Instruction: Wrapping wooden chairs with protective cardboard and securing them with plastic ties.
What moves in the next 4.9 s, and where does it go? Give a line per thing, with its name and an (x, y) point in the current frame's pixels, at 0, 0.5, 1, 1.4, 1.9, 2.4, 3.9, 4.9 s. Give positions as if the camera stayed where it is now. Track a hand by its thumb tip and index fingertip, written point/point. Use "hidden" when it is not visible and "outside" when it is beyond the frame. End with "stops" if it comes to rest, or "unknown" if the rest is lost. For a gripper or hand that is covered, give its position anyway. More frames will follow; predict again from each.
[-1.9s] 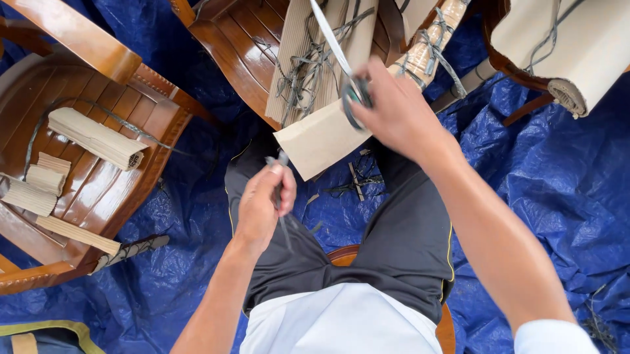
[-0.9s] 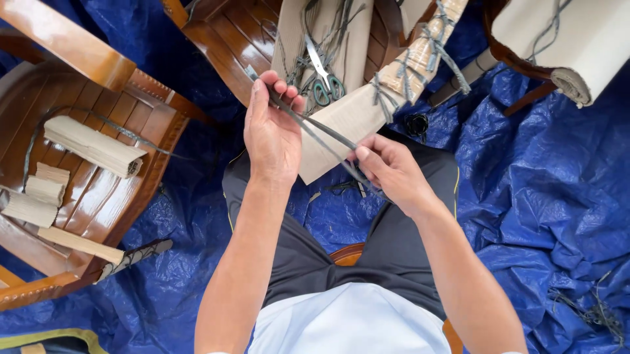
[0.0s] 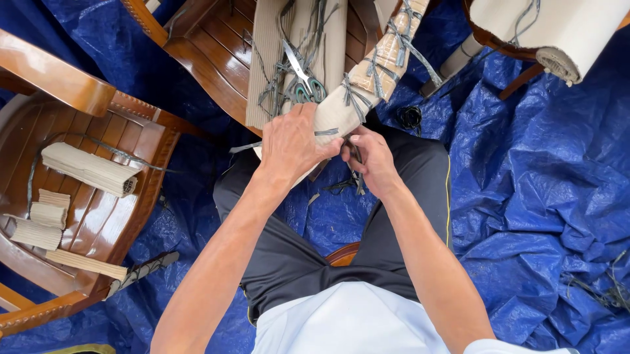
short gray plastic tie: (330, 136) (319, 106) (319, 97) (336, 129) (334, 118) (332, 131) (344, 122) (327, 115)
left hand: (340, 142)/(312, 116) (324, 92)/(316, 108) (325, 95)/(317, 97) (328, 115)/(329, 111) (326, 125)/(329, 118) (333, 125)/(337, 114) (338, 122)/(345, 112) (347, 122)/(340, 126)
right hand: (354, 134)/(343, 135) (347, 120)/(345, 129) (345, 139)/(345, 149) (359, 139)/(361, 137) (342, 110)/(345, 110) (339, 124)/(328, 107) (353, 126)/(353, 132) (347, 132)/(356, 131)

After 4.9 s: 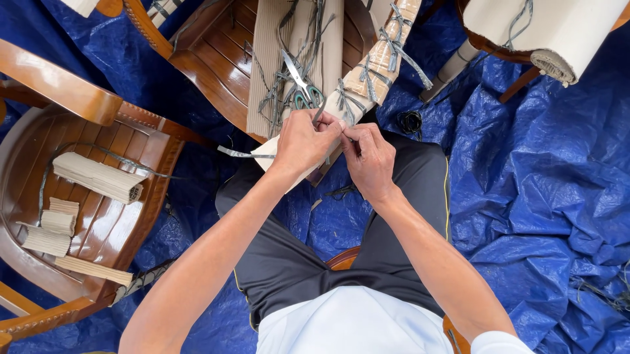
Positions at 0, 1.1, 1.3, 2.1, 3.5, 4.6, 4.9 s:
short gray plastic tie: (320, 118) (331, 122) (322, 123) (290, 156) (332, 134) (251, 95) (240, 89)
left hand: (340, 124)/(334, 129) (335, 118)/(328, 117) (329, 121)/(321, 119) (289, 128)/(309, 145) (327, 128)/(325, 120) unknown
right hand: (340, 134)/(348, 132) (347, 152)/(353, 156) (348, 147)/(352, 148) (326, 182)/(330, 182) (338, 139)/(348, 128) (439, 184)/(441, 179) (440, 186)/(441, 182)

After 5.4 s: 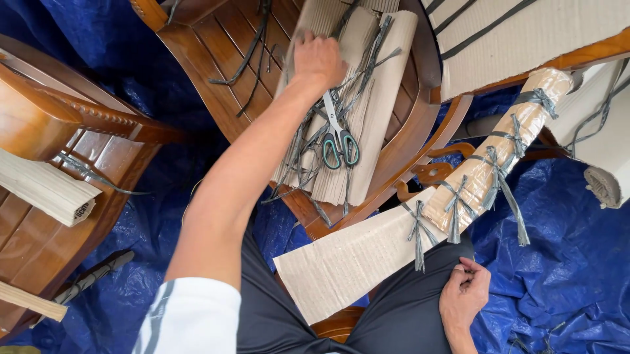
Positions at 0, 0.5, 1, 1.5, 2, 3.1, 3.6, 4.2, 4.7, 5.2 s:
long gray plastic tie: (345, 20) (336, 28) (278, 48) hidden hidden outside outside outside outside outside
left hand: (339, 56)/(327, 48) (340, 64)/(334, 50) outside unknown
right hand: (460, 266)/(462, 261) (454, 263)/(457, 259) (462, 259)/(466, 253) (453, 349)/(472, 318) outside (406, 300)/(398, 326) (423, 287)/(419, 312) (440, 291)/(435, 316) (473, 283)/(467, 307) (483, 284)/(485, 314)

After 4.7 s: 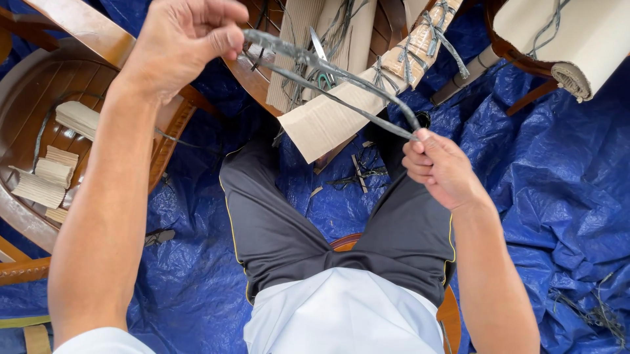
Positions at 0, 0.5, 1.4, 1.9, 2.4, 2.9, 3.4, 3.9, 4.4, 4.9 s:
green-handled scissors: (322, 59) (322, 59) (322, 59) (322, 59) (322, 59) (322, 59) (322, 59) (333, 81) (334, 65) (243, 82)
long gray plastic tie: (330, 79) (318, 70) (301, 85) (285, 96) (292, 79) (313, 155) (247, 140) (208, 88) (150, 48) outside
left hand: (235, 23)/(238, 13) (212, 7)/(216, 8) (198, 15)/(198, 19) (169, 36)/(181, 38) unknown
right hand: (421, 132)/(420, 152) (425, 125)/(431, 148) (420, 128)/(419, 153) (406, 138)/(409, 161) (409, 140)/(410, 162) (337, 191)/(337, 205) (332, 117)/(336, 119) (342, 100)/(351, 91) (342, 85)/(358, 85) (245, 110)/(288, 116)

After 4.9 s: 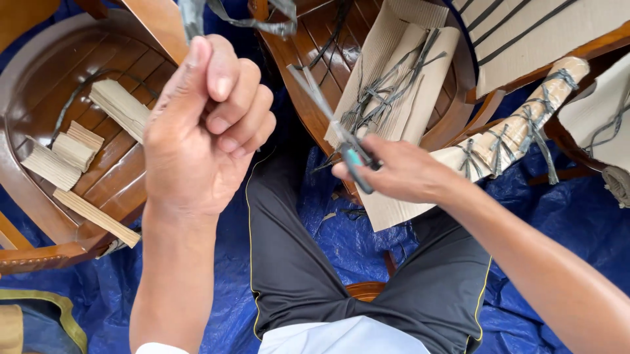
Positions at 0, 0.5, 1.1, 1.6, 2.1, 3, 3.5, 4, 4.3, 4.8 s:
green-handled scissors: (340, 133) (326, 89) (382, 81) (407, 92) (411, 118) stops
long gray plastic tie: (217, 12) (237, 69) (330, 149) (301, 171) (358, 150) (409, 187) (426, 199) (436, 213) (437, 209) (438, 118)
left hand: (194, 45)/(216, 108) (182, 147)/(209, 216) (288, 234)/(278, 276) (296, 222)/(287, 258) (365, 177)/(362, 196) (400, 148)/(392, 123) (443, 195)/(444, 148) (441, 197)/(444, 152) (450, 199)/(443, 149) (449, 142)/(434, 144)
right hand: (339, 168)/(371, 173) (313, 115)/(336, 137) (364, 105)/(391, 116) (391, 104)/(405, 130) (382, 101)/(379, 119) (614, 92)/(586, 94) (437, 215)/(431, 209) (458, 186)/(445, 179) (450, 176)/(434, 173) (451, 178)/(440, 183)

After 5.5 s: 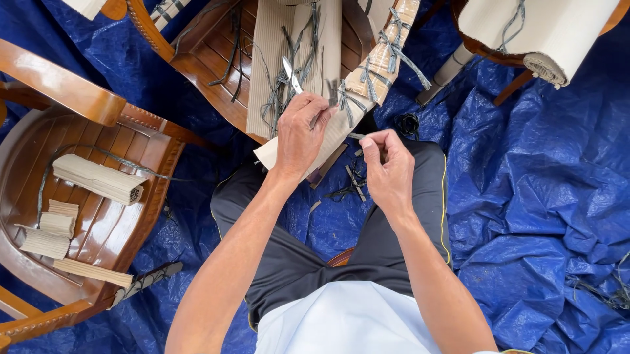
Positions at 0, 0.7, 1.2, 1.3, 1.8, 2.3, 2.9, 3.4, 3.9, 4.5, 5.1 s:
long gray plastic tie: (333, 103) (318, 89) (310, 96) (309, 97) (308, 99) (314, 98) (317, 88) (321, 115) (328, 110) (332, 104) (331, 97)
left hand: (333, 111)/(334, 102) (328, 102)/(325, 95) (321, 96)/(319, 100) (317, 94)/(316, 100) (314, 92)/(312, 95) (324, 99)/(319, 96) (309, 108)/(308, 105) (326, 113)/(321, 103) (330, 89)/(327, 109) (329, 87)/(331, 101) (322, 103)/(322, 99)
right hand: (366, 138)/(365, 145) (324, 84)/(339, 89) (310, 76)/(319, 82) (321, 84)/(330, 91) (323, 113)/(329, 107) (324, 99)/(325, 100) (321, 95)/(329, 111) (326, 113)/(324, 104) (335, 110)/(331, 102) (324, 103)/(331, 92) (327, 88)/(331, 99)

